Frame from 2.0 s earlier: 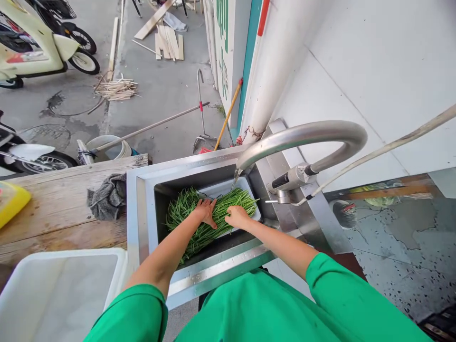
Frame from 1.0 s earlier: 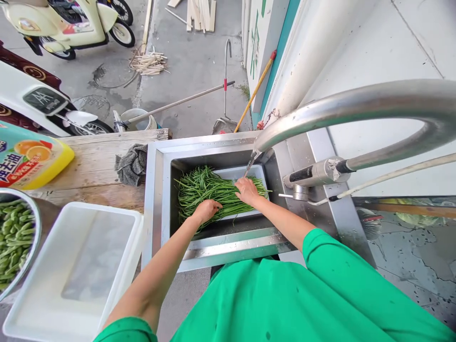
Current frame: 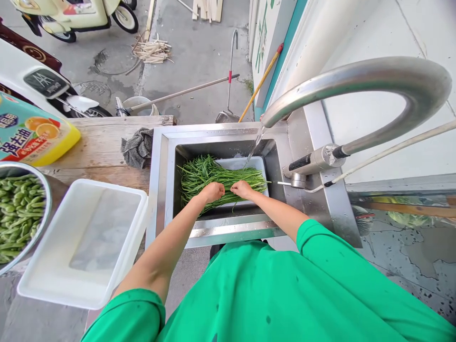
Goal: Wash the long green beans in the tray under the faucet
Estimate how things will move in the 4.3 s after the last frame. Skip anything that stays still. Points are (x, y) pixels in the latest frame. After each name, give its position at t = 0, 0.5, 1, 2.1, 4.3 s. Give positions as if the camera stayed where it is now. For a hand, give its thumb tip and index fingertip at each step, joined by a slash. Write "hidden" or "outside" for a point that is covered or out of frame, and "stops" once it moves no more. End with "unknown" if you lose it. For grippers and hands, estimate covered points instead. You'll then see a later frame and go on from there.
left hand: (225, 193)/(224, 194) (141, 152)/(139, 153) (161, 169)/(162, 170) (218, 192)/(220, 194) (100, 169)/(95, 166)
right hand: (232, 190)/(232, 194) (246, 190)/(243, 175) (224, 192)/(222, 192) (224, 191)/(223, 192) (227, 191)/(236, 179)

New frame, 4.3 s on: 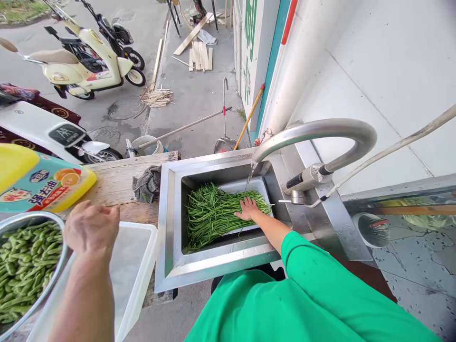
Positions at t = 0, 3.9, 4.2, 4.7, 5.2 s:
bunch of long green beans: (221, 211) (216, 201) stops
left hand: (121, 208)/(116, 205) (247, 201)/(249, 196) (246, 201)/(248, 196) (246, 203)/(249, 199) (245, 204)/(249, 200)
right hand: (234, 214)/(241, 200) (255, 192)/(251, 197) (256, 194)/(253, 196) (251, 193)/(252, 196) (254, 190)/(252, 195)

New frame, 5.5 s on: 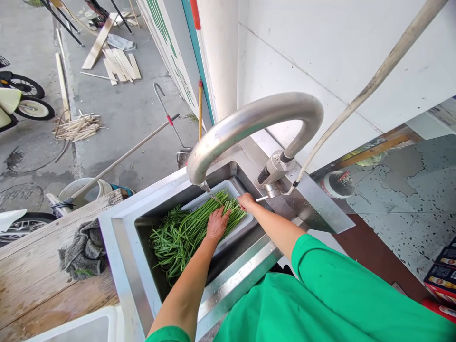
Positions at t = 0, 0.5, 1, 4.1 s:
left hand: (227, 218)/(231, 211) (216, 208)/(210, 198) (215, 209)/(210, 201) (215, 205)/(208, 196)
right hand: (237, 201)/(237, 204) (233, 211)/(233, 215) (226, 193)/(225, 197) (222, 213)/(225, 203)

